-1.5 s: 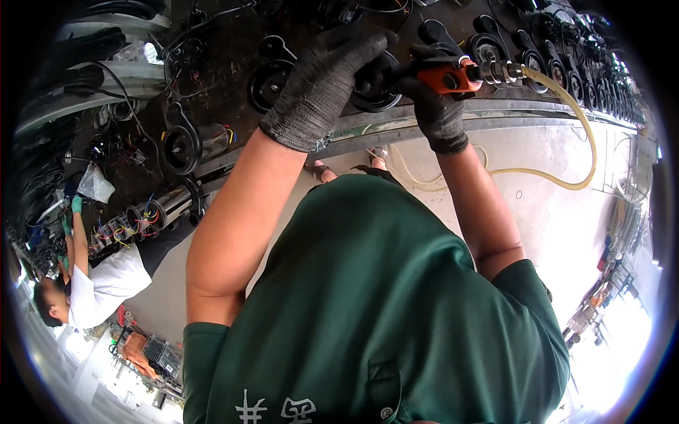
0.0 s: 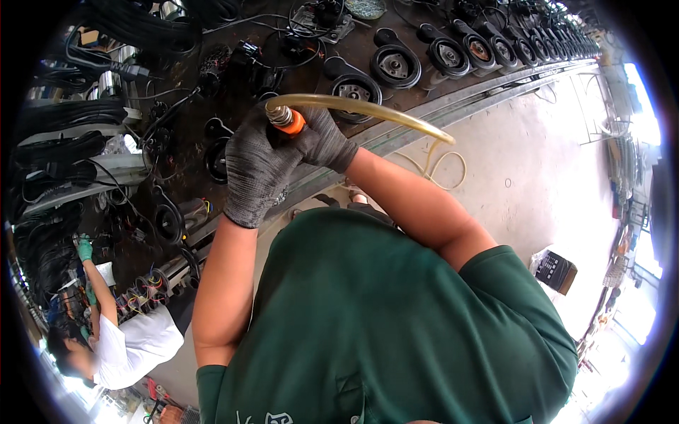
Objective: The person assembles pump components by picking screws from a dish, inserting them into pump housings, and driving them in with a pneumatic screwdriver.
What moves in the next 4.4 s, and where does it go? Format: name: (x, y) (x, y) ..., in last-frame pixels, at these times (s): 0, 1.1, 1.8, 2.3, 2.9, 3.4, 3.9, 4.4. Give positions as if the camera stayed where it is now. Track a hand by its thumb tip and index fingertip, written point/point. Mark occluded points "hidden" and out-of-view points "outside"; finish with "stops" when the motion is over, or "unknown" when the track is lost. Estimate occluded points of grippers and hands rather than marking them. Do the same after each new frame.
orange pneumatic screwdriver with air hose: (289, 121) (321, 89) (348, 94) (390, 94) (379, 92) (370, 96) (356, 94) (322, 119)
left hand: (315, 138)/(288, 110) (307, 124)/(295, 97) (261, 150)/(268, 141) (277, 144)/(282, 136) (300, 140)/(289, 123) (299, 140)/(292, 127) stops
right hand: (271, 157)/(263, 110) (289, 121)/(291, 98) (314, 117)/(310, 88) (365, 100)/(358, 70) (347, 107)/(343, 75) (338, 112)/(332, 79) (322, 115)/(316, 91) (298, 143)/(287, 123)

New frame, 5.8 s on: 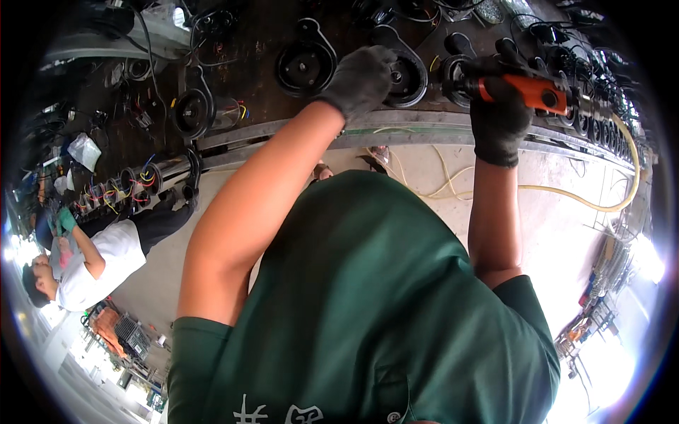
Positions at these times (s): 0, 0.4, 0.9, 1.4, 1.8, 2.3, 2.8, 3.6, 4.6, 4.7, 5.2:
orange pneumatic screwdriver with air hose: (525, 92) (519, 106) (521, 93) (516, 90) (496, 64) (470, 47) (429, 32) (429, 30) (462, 44) (473, 55) (482, 79)
left hand: (392, 78)/(391, 67) (393, 100)/(393, 102) (407, 104)/(409, 98) (404, 88)/(404, 81) (386, 68)/(367, 60) (386, 68)/(369, 58) (385, 66)/(366, 53) (384, 64)/(366, 52) (335, 118)/(337, 110) (334, 119)/(332, 120) (306, 116)/(304, 113)
right hand: (496, 84)/(497, 52) (507, 107)/(503, 76) (512, 94)/(505, 59) (503, 87)/(496, 56) (445, 65)/(454, 35) (429, 50)/(434, 30) (399, 46)/(394, 39) (395, 46)/(400, 27) (424, 54)/(429, 24) (434, 65)/(442, 33) (449, 90)/(453, 58)

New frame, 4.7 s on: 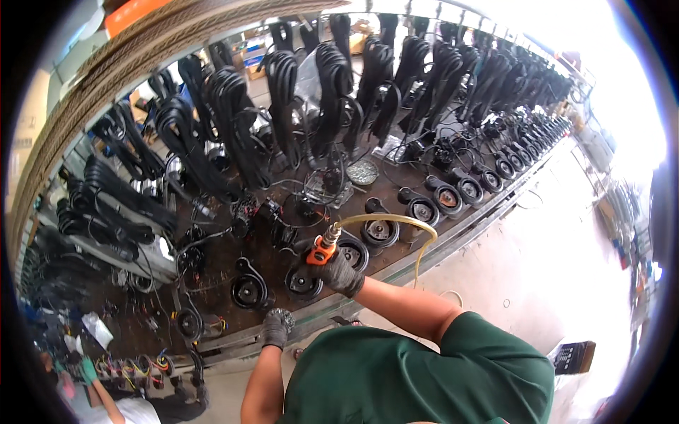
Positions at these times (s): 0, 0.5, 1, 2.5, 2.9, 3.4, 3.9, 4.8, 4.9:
orange pneumatic screwdriver with air hose: (321, 250) (341, 257) (347, 253) (341, 242) (325, 247) (300, 275) (280, 256) (303, 282) (300, 280)
left hand: (287, 319)/(287, 320) (269, 321)/(268, 319) (294, 306)/(300, 306) (300, 293)/(296, 290) (308, 288)/(292, 287) (306, 286)/(294, 283) (301, 286)/(292, 284) (307, 286)/(295, 281) (308, 285)/(295, 278)
right hand: (302, 272)/(298, 249) (321, 279)/(318, 257) (335, 267)/(326, 247) (328, 253)/(318, 237) (309, 263)/(304, 245) (298, 293)/(283, 285) (273, 277)/(270, 265) (299, 280)/(288, 276) (299, 299)/(288, 290)

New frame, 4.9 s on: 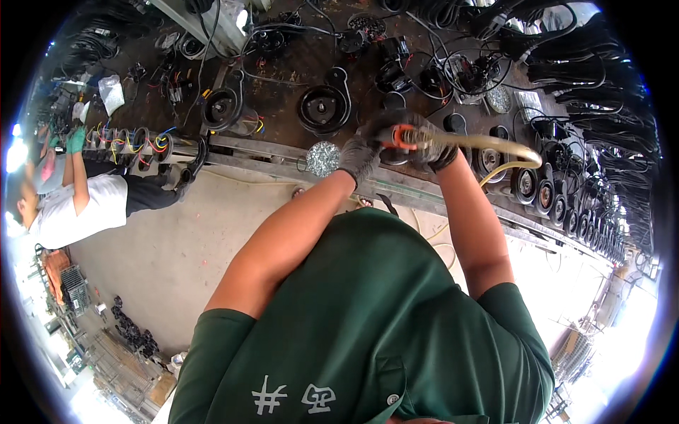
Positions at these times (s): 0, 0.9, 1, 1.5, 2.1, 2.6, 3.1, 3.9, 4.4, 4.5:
orange pneumatic screwdriver with air hose: (401, 137) (392, 107) (395, 107) (456, 103) (444, 104) (430, 99) (455, 114) (423, 145) (421, 130) (421, 131)
left hand: (390, 144)/(378, 126) (384, 138)/(371, 125) stops
right hand: (384, 154)/(379, 136) (369, 132)/(370, 106) (369, 131)/(370, 106) (421, 108)/(427, 96) (416, 109)/(419, 89) (399, 115)/(400, 97) (419, 123)/(422, 100) (399, 159)/(397, 137) (395, 152)/(397, 132) (398, 150)/(399, 128)

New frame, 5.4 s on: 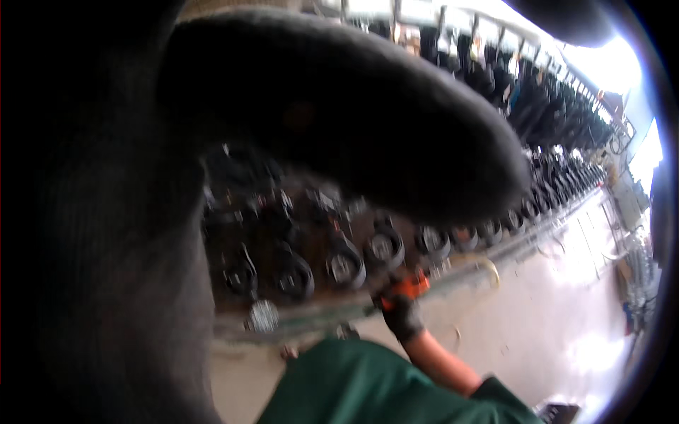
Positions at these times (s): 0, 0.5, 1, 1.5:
orange pneumatic screwdriver with air hose: (406, 288) (401, 292) (396, 297) (402, 313)
left hand: (327, 132)/(294, 59) (251, 107)/(224, 68) (147, 285)/(134, 261) (285, 320)/(287, 318)
right hand: (393, 296)/(391, 277) (377, 285)/(374, 268) (382, 300)/(388, 281) (390, 312)/(388, 295)

